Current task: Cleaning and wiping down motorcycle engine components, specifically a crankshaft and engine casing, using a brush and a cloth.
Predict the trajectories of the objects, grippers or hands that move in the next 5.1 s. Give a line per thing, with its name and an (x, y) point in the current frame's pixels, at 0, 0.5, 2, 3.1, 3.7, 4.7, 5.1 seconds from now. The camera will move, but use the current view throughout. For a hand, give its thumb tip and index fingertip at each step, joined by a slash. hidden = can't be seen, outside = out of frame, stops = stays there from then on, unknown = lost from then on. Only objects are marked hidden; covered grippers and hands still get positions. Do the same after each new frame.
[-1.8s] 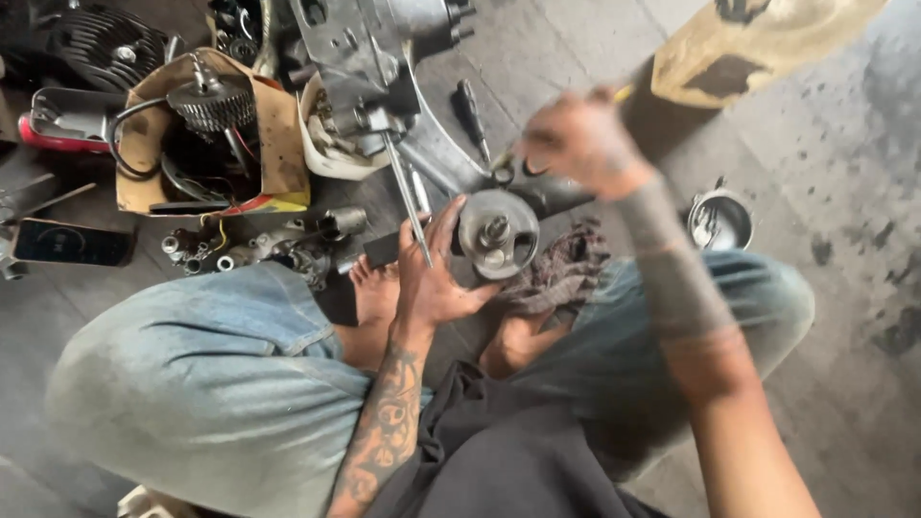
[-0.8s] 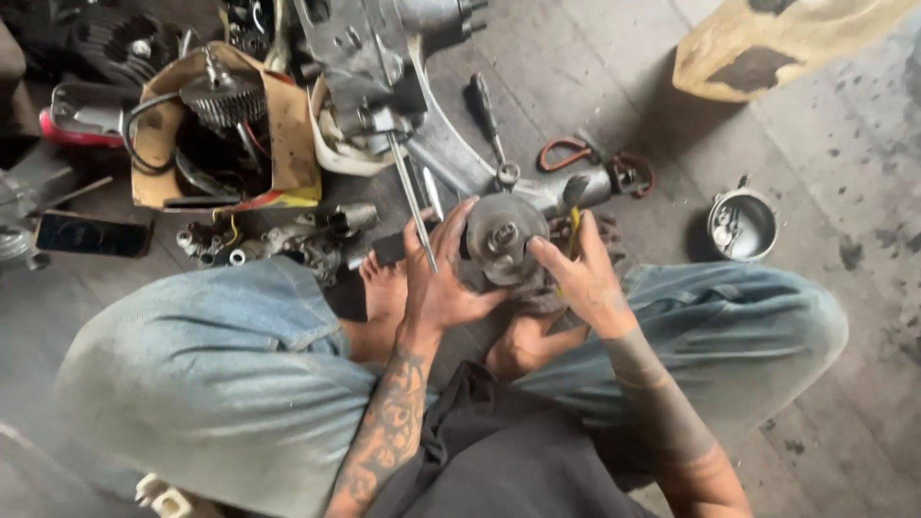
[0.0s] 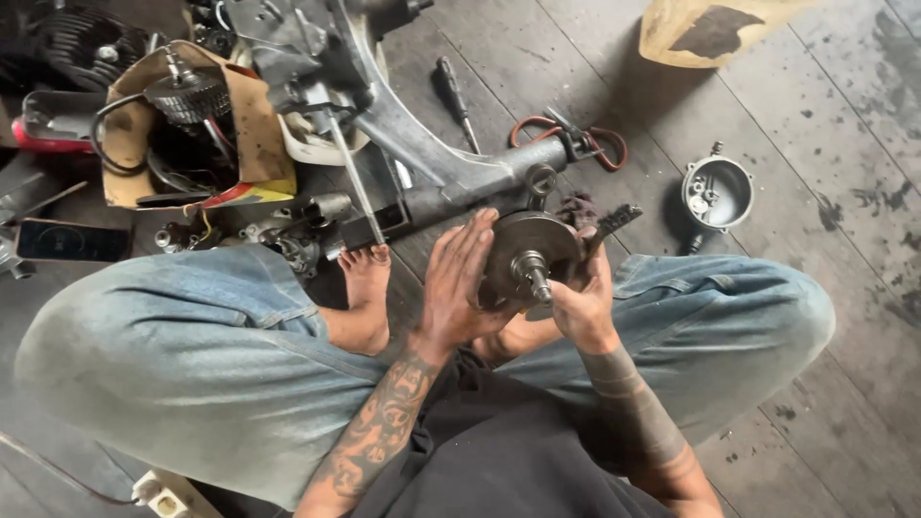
metal crankshaft: (528, 262) (519, 231) (457, 243) (452, 250) (465, 276) (457, 256) (456, 256)
yellow-handled wire brush: (594, 245) (560, 248) (502, 143) (553, 99) (505, 170) (486, 172) (530, 138)
left hand: (533, 288)/(493, 225) (500, 258)/(526, 263) (414, 242)/(489, 224) (415, 265)/(487, 240) (420, 259)/(499, 234) (436, 239)/(499, 233) (441, 233)/(496, 237)
right hand: (535, 288)/(570, 249) (515, 262)/(549, 219) (471, 166)/(485, 166) (516, 132)/(523, 122) (461, 206)/(482, 194) (449, 212)/(475, 198) (495, 156)/(514, 154)

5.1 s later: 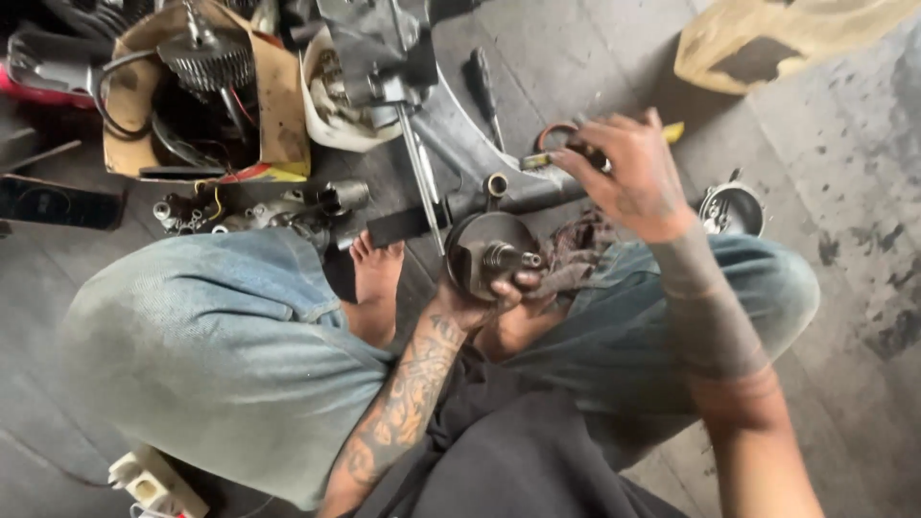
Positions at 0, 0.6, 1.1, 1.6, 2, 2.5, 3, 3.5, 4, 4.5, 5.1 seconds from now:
metal crankshaft: (491, 256) (506, 261) (528, 200) (496, 161) (486, 172) (477, 182) (472, 183) (466, 177) (468, 168) stops
yellow-handled wire brush: (597, 148) (547, 190) (610, 133) (561, 79) (538, 97) (517, 117) (500, 130) (494, 130) (511, 149) (577, 209) (512, 222)
left hand: (479, 231)/(533, 242) (487, 219)/(535, 239) (499, 160)/(548, 182) (465, 143)/(513, 155) (463, 179)/(499, 182) (422, 192)/(491, 180) (401, 178)/(482, 185) (417, 202)/(447, 237) (494, 226)/(449, 113) (491, 217)/(447, 127) (451, 157)/(451, 119)
right hand: (557, 161)/(575, 162) (512, 219)/(533, 177) (560, 148)/(571, 141) (511, 106)/(520, 100) (487, 123)/(511, 95) (480, 141)/(511, 117) (483, 152)/(509, 114) (486, 139)/(513, 135) (507, 162)/(526, 144) (581, 231)/(579, 198) (510, 252)/(513, 212)

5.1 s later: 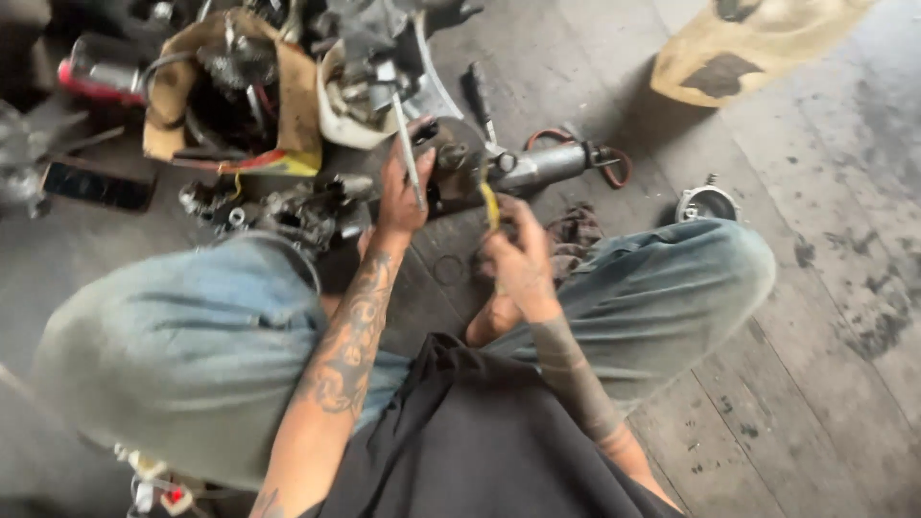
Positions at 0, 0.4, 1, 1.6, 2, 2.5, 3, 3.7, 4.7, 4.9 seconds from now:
metal crankshaft: (449, 158) (443, 178) (458, 178) stops
yellow-handled wire brush: (491, 210) (493, 232) (491, 231) (513, 195) (495, 189) (502, 203) (503, 217) (505, 214) (500, 195) (478, 148)
left hand: (430, 150)/(431, 116) (433, 168)/(425, 134) (443, 163)/(440, 139) (449, 160)/(441, 135) (445, 159)/(438, 134) (444, 164)/(441, 141) (444, 161)/(439, 140) (439, 163)/(443, 143) (423, 154)/(440, 136) (429, 147)/(442, 139)
right hand: (490, 238)/(492, 201) (495, 265)/(500, 217) (503, 282)/(497, 243) (523, 253)/(517, 206) (506, 241)/(494, 196) (513, 260)/(505, 218) (515, 283)/(508, 233) (534, 261)/(516, 226) (531, 239)/(508, 205) (509, 198)/(488, 163)

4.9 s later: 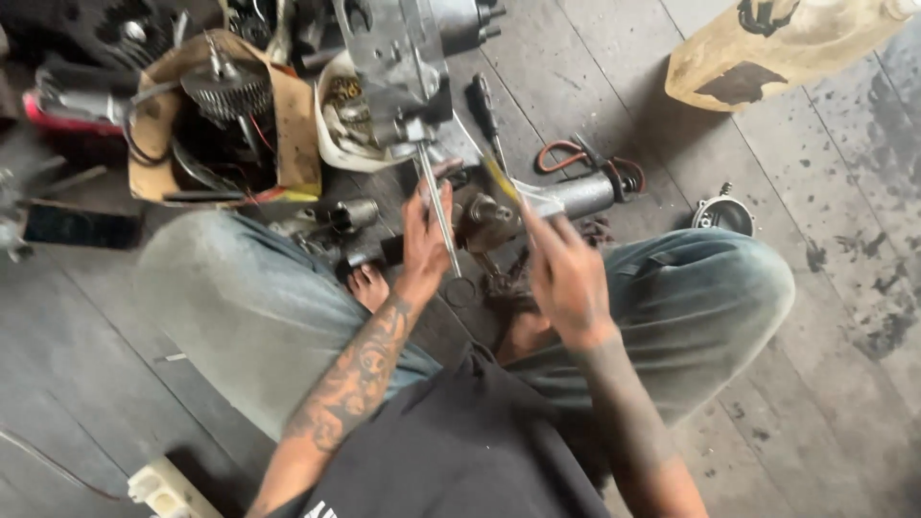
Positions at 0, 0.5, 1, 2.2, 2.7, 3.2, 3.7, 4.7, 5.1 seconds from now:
yellow-handled wire brush: (507, 187) (522, 244) (524, 193) (538, 192) (524, 232) (498, 174) (485, 237) (488, 229) (476, 237)
left hand: (451, 180)/(463, 170) (452, 183)/(463, 159) (449, 185)/(465, 165) (452, 183)/(466, 163) (447, 176)/(463, 157) (445, 172)/(464, 157) (430, 176)/(468, 149) (460, 190)/(465, 149) (447, 194)/(467, 146)
right hand: (538, 241)/(517, 204) (542, 301)/(529, 267) (537, 253)/(528, 215) (550, 250)/(545, 210) (548, 283)/(533, 246) (530, 218)/(510, 180) (512, 293)/(492, 257) (514, 274)/(495, 234) (498, 285)/(483, 247)

